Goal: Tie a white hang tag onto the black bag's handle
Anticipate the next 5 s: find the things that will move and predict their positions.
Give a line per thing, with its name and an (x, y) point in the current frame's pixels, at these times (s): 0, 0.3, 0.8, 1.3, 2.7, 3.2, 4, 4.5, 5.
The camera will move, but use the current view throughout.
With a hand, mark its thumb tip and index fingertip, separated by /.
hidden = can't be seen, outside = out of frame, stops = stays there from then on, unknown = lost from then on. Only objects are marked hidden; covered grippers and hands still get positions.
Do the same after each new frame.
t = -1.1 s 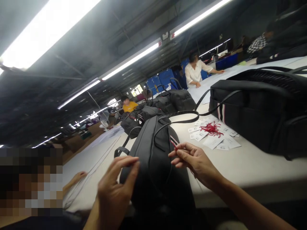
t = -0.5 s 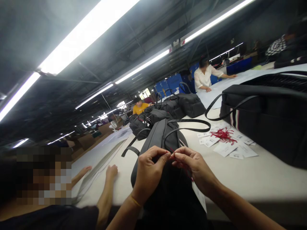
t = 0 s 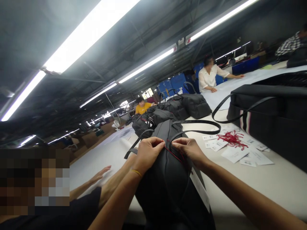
white hang tag with red string: (200, 188) (196, 173) (192, 167) (192, 168) (184, 174) (181, 174) (181, 172) (180, 170) (177, 165)
left hand: (165, 143)/(166, 144) (167, 142)/(167, 140) (164, 139)/(164, 139) (160, 142)/(161, 143) (153, 139)/(154, 141) (163, 147)/(159, 145) (160, 147)/(160, 145) (159, 144)/(159, 140) (157, 141)/(159, 144)
right hand: (172, 144)/(173, 146) (168, 144)/(167, 145) (180, 139)/(177, 139) (162, 142)/(162, 144) (152, 149)/(163, 152) (155, 150)/(160, 146) (155, 145)/(158, 146) (154, 143)/(157, 141) (155, 140)/(158, 139)

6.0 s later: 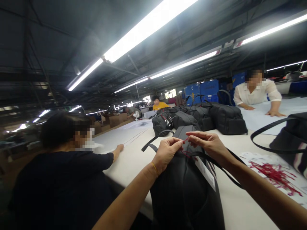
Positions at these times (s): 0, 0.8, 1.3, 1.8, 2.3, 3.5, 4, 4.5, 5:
left hand: (186, 141)/(185, 144) (185, 142)/(184, 145) (185, 141)/(184, 145) (189, 144)/(188, 145) (187, 144)/(190, 142) (190, 147)/(186, 147) (187, 148)/(185, 149) (188, 144)/(184, 149) (186, 146)/(186, 146)
right hand: (189, 137)/(186, 136) (192, 136)/(188, 130) (192, 141)/(187, 140) (192, 135)/(189, 136) (185, 145)/(185, 149) (191, 147)/(189, 151) (188, 149)/(188, 152) (186, 148)/(188, 152) (185, 146)/(183, 149)

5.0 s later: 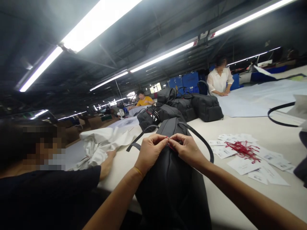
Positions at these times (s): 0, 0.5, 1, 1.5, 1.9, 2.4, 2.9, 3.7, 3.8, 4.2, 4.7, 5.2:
white hang tag with red string: hidden (190, 165) (191, 165) (192, 166) (192, 167) (189, 164) (192, 167) (187, 155) stops
left hand: (169, 139)/(169, 140) (169, 142)/(168, 143) (171, 144)/(170, 143) (170, 142)/(169, 142) (168, 141)/(167, 141) (170, 143)/(168, 141) (172, 143)/(170, 141) (174, 142)/(174, 145) (174, 142)/(176, 145) (174, 142)/(174, 140) (174, 142)/(168, 137) (174, 144)/(168, 136)
right hand: (168, 140)/(167, 143) (170, 138)/(168, 139) (170, 142)/(169, 143) (172, 141)/(171, 143) (170, 143)/(167, 145) (168, 144)/(168, 143) (170, 138)/(170, 140) (171, 139)/(173, 141) (173, 138)/(173, 141) (171, 148)/(165, 136) (173, 145)/(169, 147) (172, 145)/(171, 145)

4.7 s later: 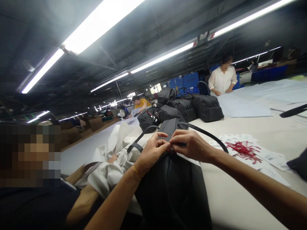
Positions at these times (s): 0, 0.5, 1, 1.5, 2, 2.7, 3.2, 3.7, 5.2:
white hang tag with red string: (189, 158) (187, 157) (185, 156) (187, 157) (189, 158) (188, 158) (202, 170) (210, 184) (209, 178)
left hand: (173, 143)/(168, 137) (174, 144)/(168, 137) (173, 145)/(169, 140) (172, 146)/(168, 140) (175, 147)/(172, 141) (170, 145)/(169, 137) (173, 147)/(173, 144) (175, 148)/(176, 145) (178, 148)/(179, 147)
right hand: (173, 146)/(169, 148) (172, 146)/(171, 146) (171, 142)/(171, 148) (172, 140)/(170, 144) (175, 142)/(174, 144) (190, 163)/(185, 152) (198, 176)/(195, 163) (207, 190)/(202, 176) (207, 175)/(203, 177)

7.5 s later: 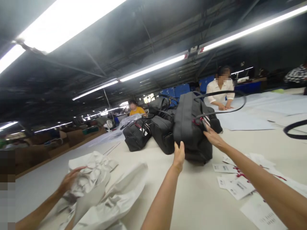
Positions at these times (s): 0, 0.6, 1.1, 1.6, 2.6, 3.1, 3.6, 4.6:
black bag with handles: (192, 127) (189, 120) (194, 121) stops
pile of white tags with red strings: (249, 179) (249, 179) (249, 179) (255, 185) (245, 226) (245, 226) (244, 226) (231, 218)
left hand: (182, 141)/(175, 138) (191, 148)/(180, 139) (189, 164)/(179, 148) (168, 220)/(163, 204) (161, 211)/(158, 202) (174, 224)/(173, 212) (223, 219)/(226, 214) (202, 198)/(208, 201)
right hand: (199, 128)/(199, 121) (199, 139)/(204, 123) (215, 141)/(218, 135) (267, 168)/(274, 166) outside/(274, 217) outside (241, 209)/(234, 202) (247, 200)/(240, 193)

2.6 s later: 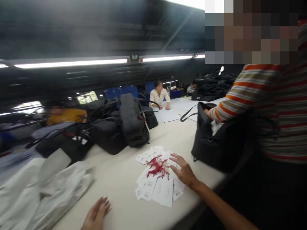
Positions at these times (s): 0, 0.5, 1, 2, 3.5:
left hand: (105, 201)/(103, 198) (117, 200)/(117, 195) (151, 177)/(152, 173) (140, 172)/(143, 173) (158, 168)/(158, 165)
right hand: (170, 166)/(168, 160) (174, 180)/(170, 175) (159, 166)/(157, 164) (163, 160)/(162, 159) (166, 160)/(165, 162)

